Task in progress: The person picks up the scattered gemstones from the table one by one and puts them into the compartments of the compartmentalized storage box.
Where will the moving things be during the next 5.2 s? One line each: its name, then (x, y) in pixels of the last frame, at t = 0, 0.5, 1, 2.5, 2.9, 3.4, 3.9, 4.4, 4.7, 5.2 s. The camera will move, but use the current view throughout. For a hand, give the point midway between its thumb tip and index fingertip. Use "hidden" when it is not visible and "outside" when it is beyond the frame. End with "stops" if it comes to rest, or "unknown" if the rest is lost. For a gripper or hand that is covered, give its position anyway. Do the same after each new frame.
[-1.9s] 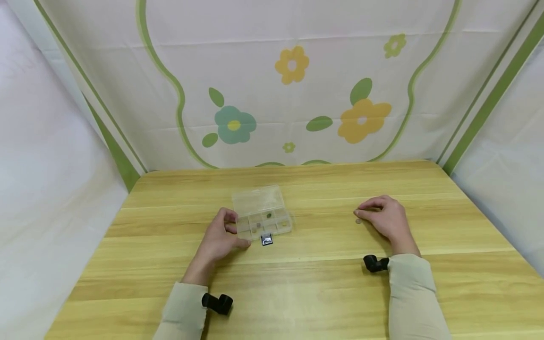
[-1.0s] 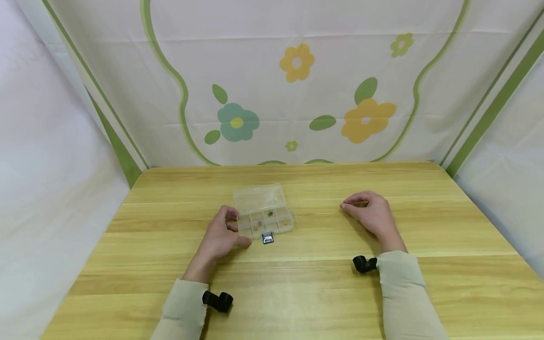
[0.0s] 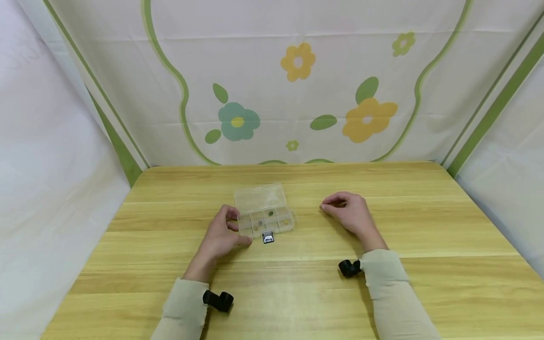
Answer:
small pale gemstone: (320, 207) (310, 208) (299, 209) (271, 215) (262, 220) (252, 226) (246, 231) stops
right hand: (323, 206) (312, 207) (301, 209) (272, 216) (262, 222) (252, 227) (246, 232) stops

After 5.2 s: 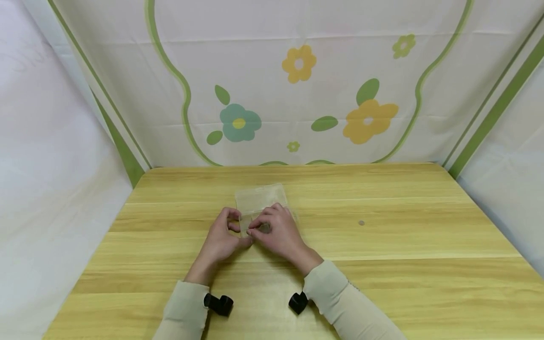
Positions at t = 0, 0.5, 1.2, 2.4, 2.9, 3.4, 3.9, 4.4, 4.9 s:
small round gray gemstone: (361, 223) (361, 223) (361, 223) (361, 223) (360, 222) (360, 220) (358, 219) (355, 213) (342, 204)
right hand: (248, 233) (250, 230) (287, 209) (359, 206) (363, 216) (361, 219) (360, 218) (358, 212) (346, 202)

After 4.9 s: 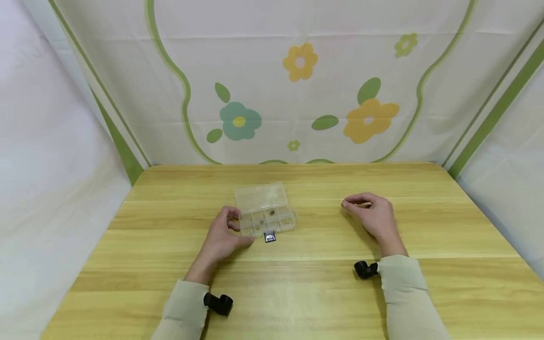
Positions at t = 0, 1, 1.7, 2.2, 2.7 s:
small round gray gemstone: (343, 204) (313, 204) (286, 201) (261, 212) (249, 217)
right hand: (346, 202) (315, 202) (287, 201) (260, 213) (248, 219)

